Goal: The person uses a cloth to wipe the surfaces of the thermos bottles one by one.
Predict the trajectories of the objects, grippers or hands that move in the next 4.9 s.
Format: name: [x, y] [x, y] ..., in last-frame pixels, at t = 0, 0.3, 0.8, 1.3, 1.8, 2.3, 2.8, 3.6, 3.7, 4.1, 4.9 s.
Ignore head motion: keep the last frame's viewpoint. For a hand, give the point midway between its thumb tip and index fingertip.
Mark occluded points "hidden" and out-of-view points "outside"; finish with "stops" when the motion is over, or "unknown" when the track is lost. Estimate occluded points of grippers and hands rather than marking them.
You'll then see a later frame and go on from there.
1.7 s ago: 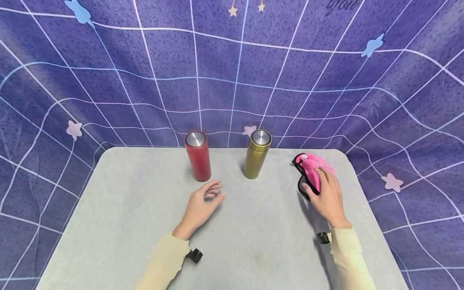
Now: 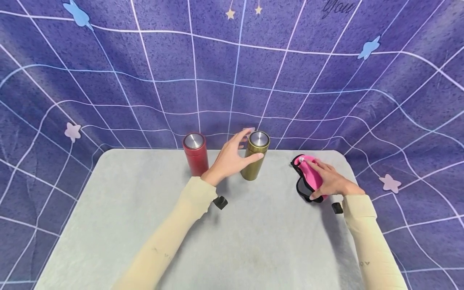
pink cloth with black trim: [310, 176] [309, 177] [309, 176] [309, 176] [308, 175] [310, 176] [308, 173] [292, 169] [289, 167] [277, 164] [276, 164]
left hand: [253, 141] [255, 141] [255, 141] [255, 142] [255, 143] [253, 145] [250, 148] stops
right hand: [303, 179] [302, 180] [299, 178] [298, 179] [303, 171] [307, 174] [303, 170] [289, 164] [285, 162] [271, 158] [270, 160]

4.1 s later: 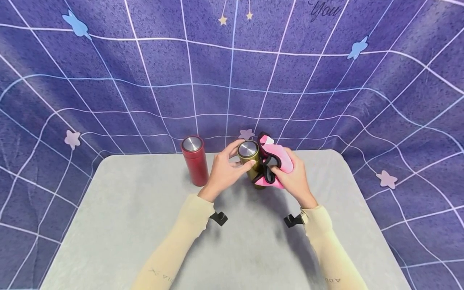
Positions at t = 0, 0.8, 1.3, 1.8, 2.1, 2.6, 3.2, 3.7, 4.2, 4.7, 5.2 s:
pink cloth with black trim: [273, 164] [272, 163] [273, 167] [275, 169] [274, 172] [276, 173] [278, 175] [279, 175] [278, 176] [276, 171] [276, 167]
right hand: [267, 158] [267, 160] [268, 163] [269, 164] [269, 166] [271, 167] [272, 168] [275, 170] [272, 168] [270, 163] [268, 157]

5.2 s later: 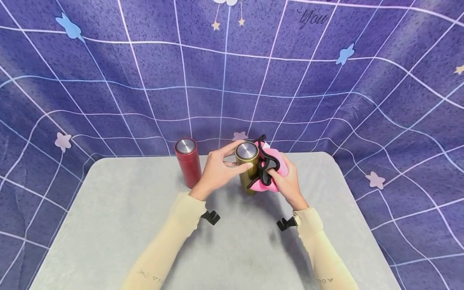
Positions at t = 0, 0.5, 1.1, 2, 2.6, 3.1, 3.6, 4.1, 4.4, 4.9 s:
pink cloth with black trim: [268, 168] [268, 167] [264, 171] [258, 180] [254, 185] [253, 192] [250, 196] [248, 201] [247, 204] [246, 209]
left hand: [243, 154] [244, 153] [242, 152] [242, 150] [241, 151] [241, 149] [242, 148] [242, 143] [241, 143] [238, 141]
right hand: [261, 159] [263, 160] [261, 170] [249, 180] [243, 188] [242, 194] [241, 200] [239, 205] [239, 209] [237, 213]

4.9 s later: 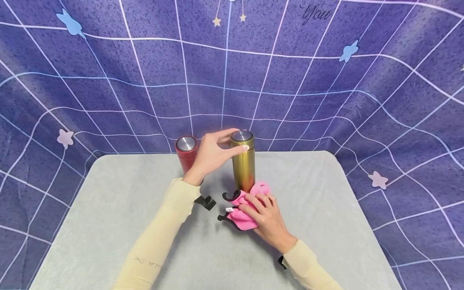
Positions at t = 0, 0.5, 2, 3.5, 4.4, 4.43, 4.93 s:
gold thermos bottle: [244, 163] [244, 165] [243, 174] [245, 175] stops
pink cloth with black trim: [246, 207] [247, 202] [259, 189] [270, 162] [264, 152] stops
left hand: [239, 139] [241, 143] [242, 155] [242, 160] [244, 167] stops
right hand: [237, 212] [239, 206] [252, 186] [264, 150] [250, 143] stops

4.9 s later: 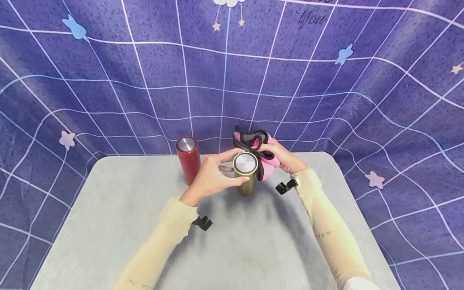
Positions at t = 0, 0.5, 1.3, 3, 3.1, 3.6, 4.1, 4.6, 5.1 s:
gold thermos bottle: [246, 176] [247, 178] [249, 178] [251, 183] [251, 183] [251, 185] [249, 181] [247, 176] [247, 174]
pink cloth with black trim: [260, 151] [259, 152] [262, 157] [264, 166] [264, 166] [262, 160] [263, 159] [269, 166] [273, 172]
left hand: [242, 166] [244, 168] [246, 169] [248, 173] [247, 173] [248, 175] [247, 171] [246, 161] [246, 159]
right hand: [247, 143] [244, 147] [243, 156] [241, 164] [241, 164] [242, 159] [248, 155] [258, 155] [267, 162]

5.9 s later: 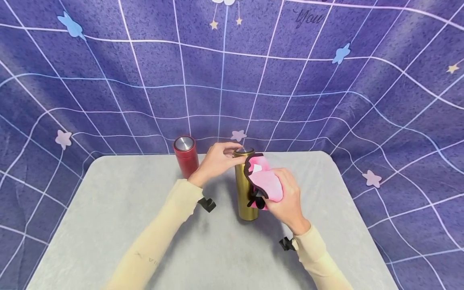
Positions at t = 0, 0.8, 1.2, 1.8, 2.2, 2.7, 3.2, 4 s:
gold thermos bottle: [244, 185] [244, 198] [244, 198] [246, 199] [246, 198] [245, 193] [245, 182] [245, 180]
pink cloth with black trim: [263, 182] [243, 187] [236, 180] [232, 177] [230, 179] [231, 187] [235, 196] [243, 210]
right hand: [261, 182] [238, 190] [231, 183] [219, 186] [219, 187] [222, 195] [225, 205] [230, 224]

